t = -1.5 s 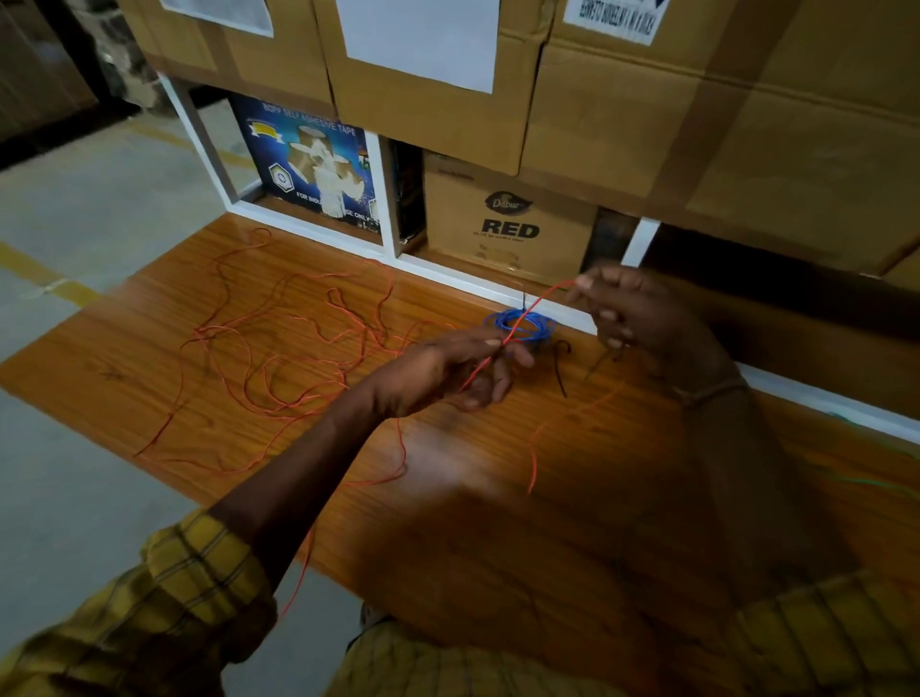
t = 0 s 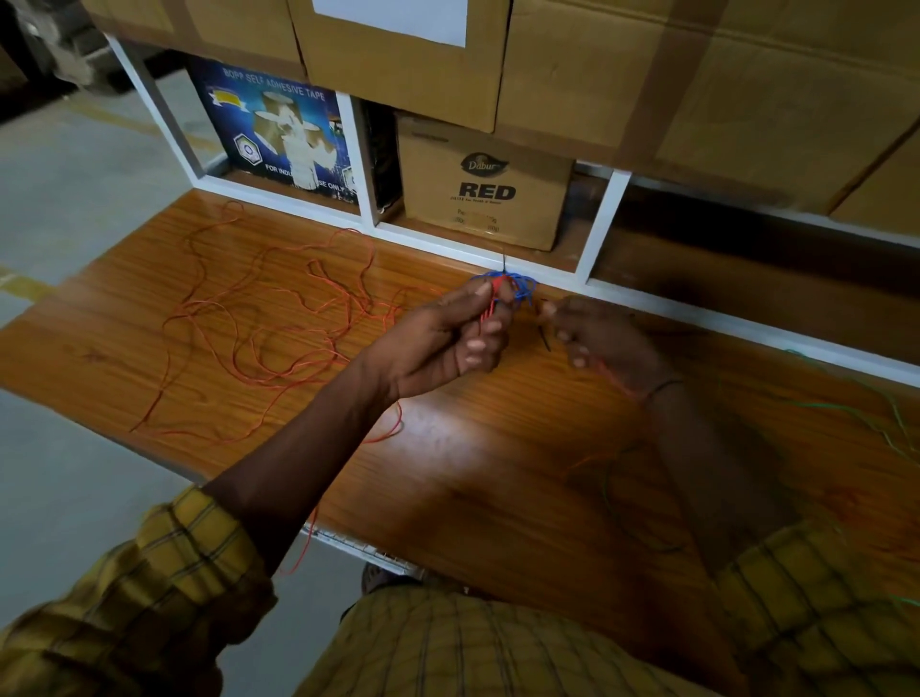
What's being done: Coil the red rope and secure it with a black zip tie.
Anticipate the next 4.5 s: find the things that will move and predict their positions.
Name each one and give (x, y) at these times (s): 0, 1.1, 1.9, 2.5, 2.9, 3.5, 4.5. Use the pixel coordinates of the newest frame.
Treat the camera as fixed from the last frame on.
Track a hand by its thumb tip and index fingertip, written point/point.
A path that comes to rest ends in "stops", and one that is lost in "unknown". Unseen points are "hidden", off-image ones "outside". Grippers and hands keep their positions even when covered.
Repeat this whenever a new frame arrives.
red rope: (493, 303) (502, 333) (524, 318) (527, 320) (528, 309) (549, 348) (563, 337)
left hand: (490, 295)/(511, 305) (505, 313)/(532, 339) (525, 323)/(538, 328) (532, 299)/(567, 305) (531, 307)/(545, 299) (562, 328)/(587, 347) (570, 319)/(585, 333)
right hand: (550, 308)/(540, 320) (594, 283)/(586, 299) (567, 352)/(567, 365) (571, 332)/(563, 356) (537, 421)/(552, 432) (608, 300)/(608, 307) (639, 281)/(636, 289)

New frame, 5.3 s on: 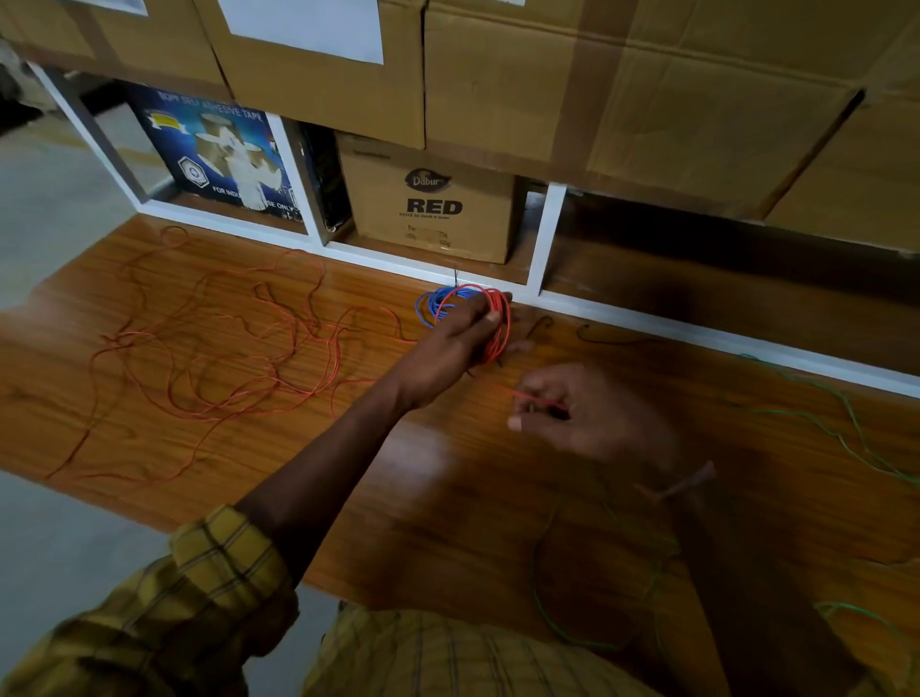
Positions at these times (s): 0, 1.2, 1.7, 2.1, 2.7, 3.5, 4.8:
red rope: (496, 323) (462, 302) (588, 381) (597, 328) (629, 338) (609, 318) (605, 318)
left hand: (499, 322)/(514, 313) (464, 283)/(488, 279) (596, 363)/(635, 377) (596, 295)/(640, 294) (624, 333)/(635, 336) (608, 290)/(648, 290) (607, 299)/(630, 301)
right hand: (512, 421)/(527, 426) (484, 414)/(494, 421) (644, 326)/(646, 331) (608, 406)/(594, 412) (724, 346)/(726, 363) (602, 403)/(589, 418) (607, 434)/(628, 453)

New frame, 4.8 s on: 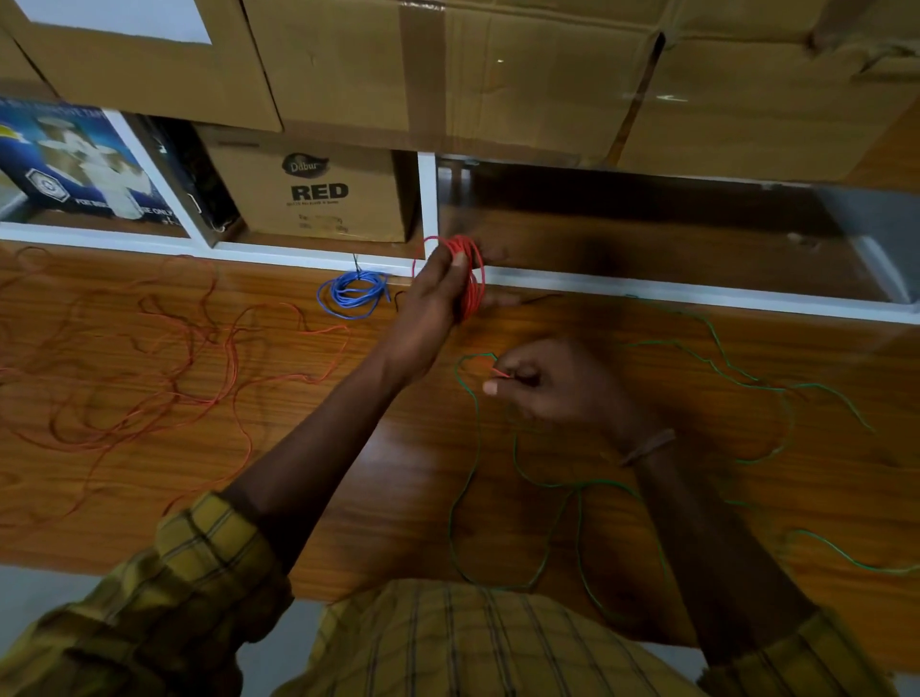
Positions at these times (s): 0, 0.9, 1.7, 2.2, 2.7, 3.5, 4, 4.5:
red rope: (469, 276) (484, 280) (508, 328) (468, 263) (463, 273) (488, 322) (482, 282) (461, 276)
left hand: (467, 258)/(492, 257) (474, 250)/(522, 247) (513, 308)/(543, 315) (459, 229)/(490, 230) (466, 276)/(478, 273) (490, 303)/(519, 319) (462, 261)/(504, 272) (439, 242)/(473, 241)
right hand: (487, 385)/(509, 399) (514, 339)/(509, 356) (563, 246)/(569, 248) (490, 344)/(502, 367) (508, 327)/(512, 345) (558, 245)/(561, 240) (538, 300)/(541, 292) (496, 334)/(499, 329)

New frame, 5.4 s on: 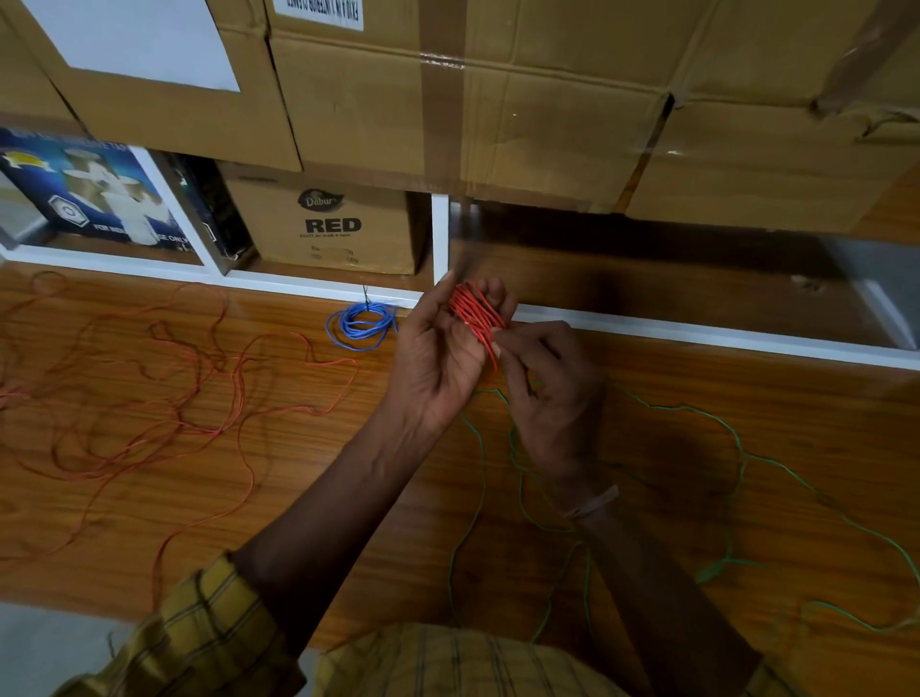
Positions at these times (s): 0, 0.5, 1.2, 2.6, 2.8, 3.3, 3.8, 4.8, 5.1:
red rope: (476, 315) (441, 311) (457, 372) (406, 373) (392, 371) (382, 364) (384, 383) (384, 391) (390, 396)
black zip tie: (449, 330) (449, 330) (449, 330) (449, 330) (449, 330) (433, 332) (433, 346) (396, 350) (423, 364)
left hand: (463, 279)/(485, 284) (395, 280)/(443, 278) (444, 322)/(454, 358) (392, 336)/(380, 351) (386, 337)/(375, 353) (373, 334)/(362, 346) (371, 348)/(358, 361) (367, 352)/(355, 365) (379, 353)/(363, 368)
right hand: (512, 348)/(503, 334) (501, 384)/(459, 339) (486, 324)/(488, 304) (437, 356)/(431, 345) (449, 341)/(450, 350) (446, 343)/(468, 338) (441, 358)/(453, 353) (425, 364)/(410, 355) (421, 377)/(418, 373)

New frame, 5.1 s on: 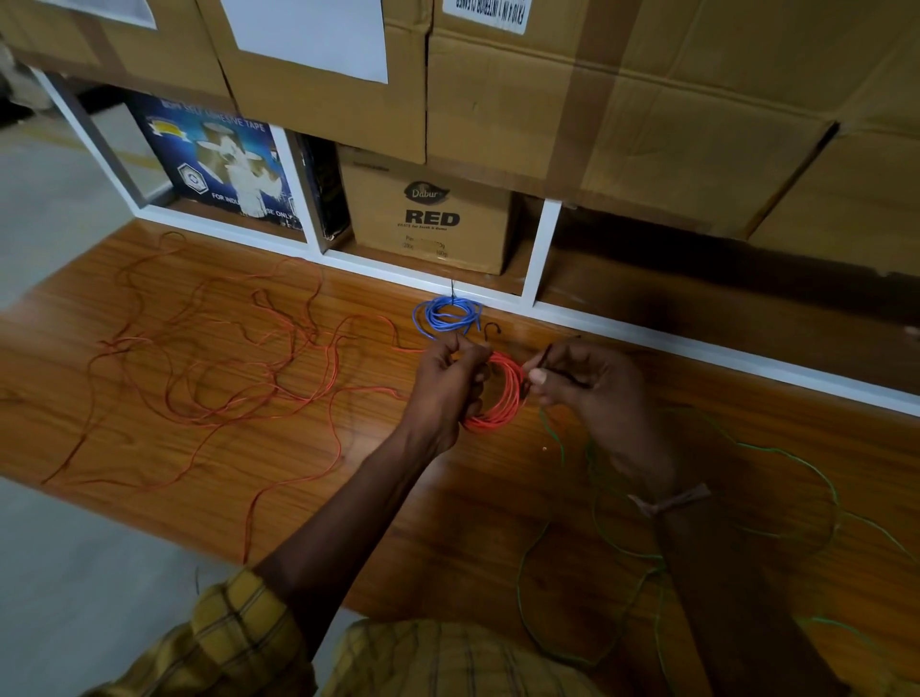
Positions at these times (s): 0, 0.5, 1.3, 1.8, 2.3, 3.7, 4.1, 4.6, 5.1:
red rope: (493, 392) (517, 393) (531, 387) (546, 389) (552, 393) (551, 392) (551, 391) (544, 389) (544, 394)
black zip tie: (539, 366) (550, 395) (550, 360) (577, 347) (585, 330) (558, 336) (563, 338) (564, 343) (563, 351)
left hand: (486, 349)/(472, 361) (506, 355)/(497, 360) (526, 347)/(521, 349) (543, 340)/(544, 346) (545, 336)/(542, 346) (544, 337)/(540, 335) (548, 340)/(545, 338) (549, 348)/(550, 345) (550, 358)/(550, 356)
right hand: (533, 378)/(531, 374) (531, 395)/(539, 393) (557, 372)/(563, 368) (582, 349)/(596, 336) (590, 340)/(587, 337) (565, 347)/(570, 346) (568, 347)/(572, 344) (573, 351)/(574, 345) (570, 356)/(570, 350)

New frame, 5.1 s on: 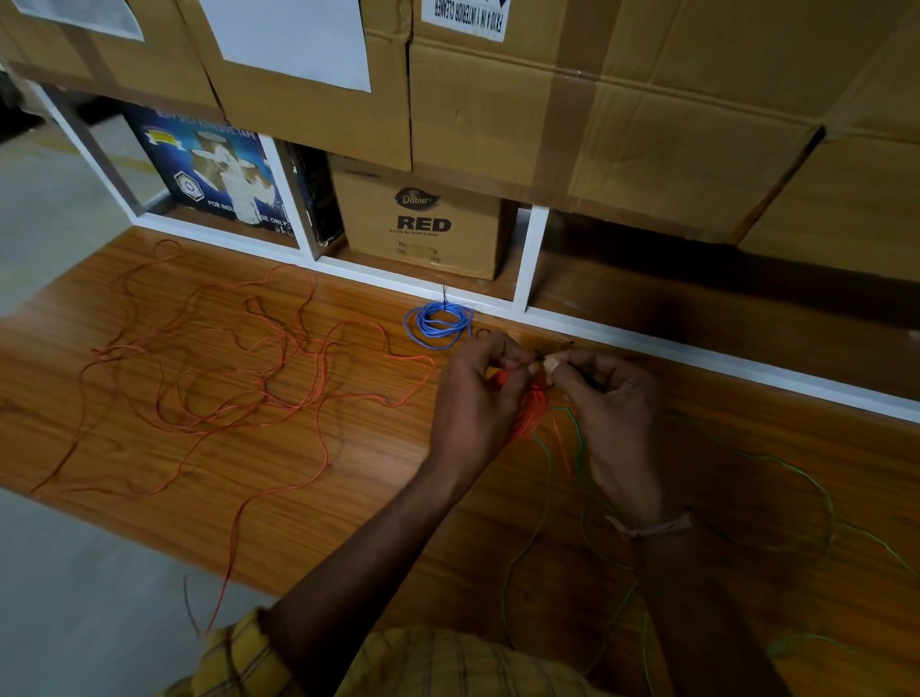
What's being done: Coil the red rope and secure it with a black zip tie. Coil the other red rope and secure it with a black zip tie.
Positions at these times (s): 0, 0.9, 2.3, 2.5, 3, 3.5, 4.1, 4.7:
red rope: (523, 405) (522, 415) (513, 419) (498, 401) (534, 360) (532, 346) (507, 349) (466, 368)
black zip tie: (540, 362) (551, 373) (544, 350) (525, 341) (523, 314) (513, 310) (491, 317) (443, 333)
left hand: (530, 368)/(529, 366) (539, 383)/(540, 381) (523, 373)/(514, 381) (503, 362)/(495, 368) (509, 342)/(527, 339) (510, 345)/(516, 341) (475, 448)/(480, 448) (222, 576)/(203, 567)
right hand: (550, 366)/(549, 361) (558, 352)/(557, 347) (564, 313)/(561, 322) (557, 315)/(550, 325) (536, 369)/(560, 342) (546, 345)/(548, 350) (514, 371)/(508, 361) (276, 505)/(243, 493)

